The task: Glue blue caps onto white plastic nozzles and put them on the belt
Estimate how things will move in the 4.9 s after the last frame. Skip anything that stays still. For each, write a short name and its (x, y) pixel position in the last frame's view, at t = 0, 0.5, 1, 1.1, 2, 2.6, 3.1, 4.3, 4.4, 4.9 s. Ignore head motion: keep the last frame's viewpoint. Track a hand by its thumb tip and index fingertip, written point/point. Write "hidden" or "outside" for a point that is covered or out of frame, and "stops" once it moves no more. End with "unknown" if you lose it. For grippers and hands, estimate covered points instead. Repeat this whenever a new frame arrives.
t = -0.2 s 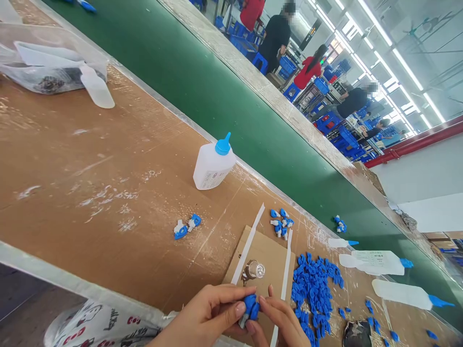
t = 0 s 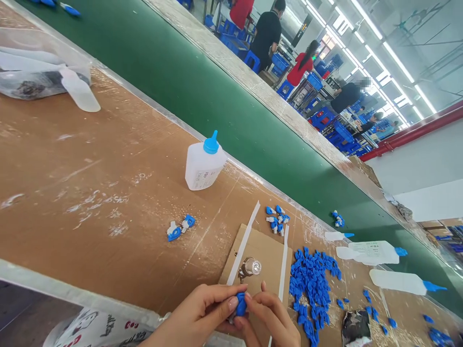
blue and white nozzle: (239, 306) (237, 325) (218, 243) (222, 230) (225, 216) stops
blue and white nozzle: (174, 231) (174, 231) (174, 231) (174, 231) (168, 253) (214, 283) (243, 299) (220, 228) stops
blue and white nozzle: (188, 223) (188, 223) (188, 223) (188, 223) (188, 223) (188, 223) (188, 223) (188, 223) (188, 223) (210, 243)
small blue cap: hidden hidden (308, 336) (303, 327) (278, 294) (260, 269) (253, 299) hidden hidden hidden
left hand: (242, 297)/(257, 289) (251, 340)/(252, 327) (235, 247)/(224, 240) (240, 236)/(226, 225) (173, 251)/(167, 253) (217, 284)/(226, 279) (247, 297)/(252, 287) (187, 242)/(187, 234) (188, 239)/(190, 228) (206, 248)/(215, 241)
right hand: (241, 314)/(240, 300) (229, 333)/(227, 316) (304, 337)/(300, 325) (306, 329)/(298, 315) unknown

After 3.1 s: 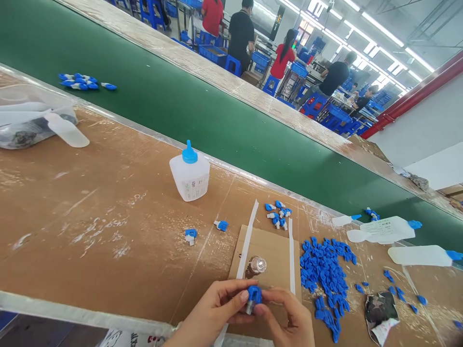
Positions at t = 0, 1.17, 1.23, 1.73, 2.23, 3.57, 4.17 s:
blue and white nozzle: (252, 298) (222, 232) stops
blue and white nozzle: (190, 235) (190, 235) (190, 235) (211, 249) (229, 287) (210, 240) (209, 227)
small blue cap: hidden hidden hidden (281, 292) (268, 272) hidden hidden
left hand: (249, 295)/(258, 285) (184, 251)/(187, 243) (186, 248)/(189, 238) (207, 254)/(217, 246) (230, 288)/(240, 279) (215, 242)/(213, 236) (280, 231)/(281, 228)

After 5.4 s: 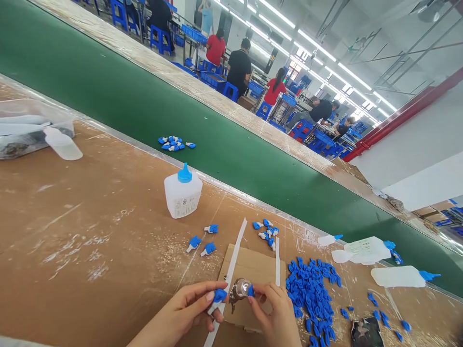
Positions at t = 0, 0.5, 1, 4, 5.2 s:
blue and white nozzle: (217, 299) (253, 324) (217, 301) hidden hidden
bunch of blue and white nozzles: (171, 144) (171, 144) (171, 144) (245, 173) hidden
left hand: (217, 295)/(228, 287) (255, 318)/(261, 307) (219, 299)/(228, 290) (250, 177)/(246, 169) unknown

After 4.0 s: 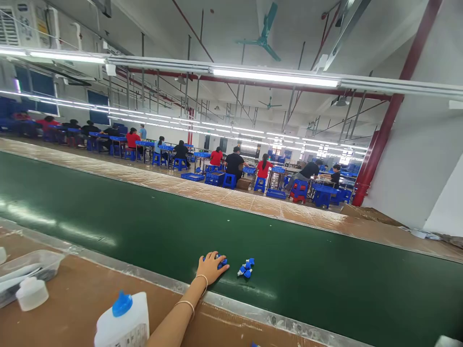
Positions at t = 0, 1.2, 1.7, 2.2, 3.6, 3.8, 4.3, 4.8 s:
bunch of blue and white nozzles: (221, 262) hidden outside stops

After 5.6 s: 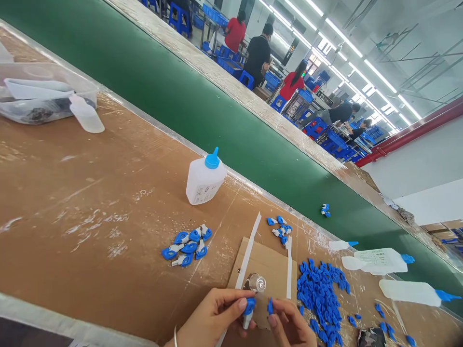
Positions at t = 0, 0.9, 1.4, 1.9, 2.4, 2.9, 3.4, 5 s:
blue and white nozzle: (248, 310) (233, 241) (232, 234) stops
blue and white nozzle: hidden hidden hidden (215, 286) (231, 309) (257, 315) (258, 325) (225, 270)
small blue cap: hidden hidden hidden hidden (263, 285) (269, 319) hidden hidden
left hand: (247, 302)/(258, 299) (240, 240)/(239, 235) (193, 254)/(202, 249) (211, 290)/(222, 289) (233, 303)/(242, 300) (258, 310)/(264, 300) (263, 323)/(267, 309) (233, 274)/(233, 268)

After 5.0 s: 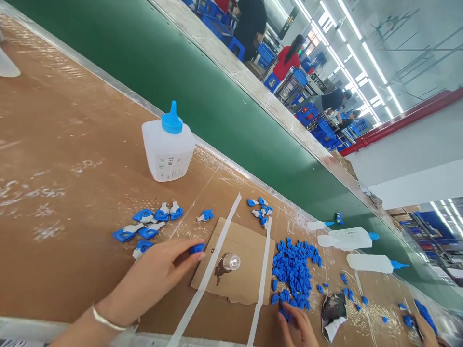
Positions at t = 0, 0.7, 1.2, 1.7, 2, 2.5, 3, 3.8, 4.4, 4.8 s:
blue and white nozzle: (197, 249) (195, 226) stops
blue and white nozzle: hidden hidden (182, 216) (174, 290) (186, 285) (208, 275) (221, 293) (198, 211) stops
small blue cap: hidden hidden (276, 302) (269, 293) (237, 260) (245, 271) hidden hidden hidden hidden
left hand: (204, 252)/(207, 246) (162, 222)/(171, 218) (179, 220)/(184, 220) (185, 299)/(188, 289) (180, 278)/(204, 277) (206, 275)/(220, 267) (230, 298)/(233, 290) (185, 244)/(192, 234) unknown

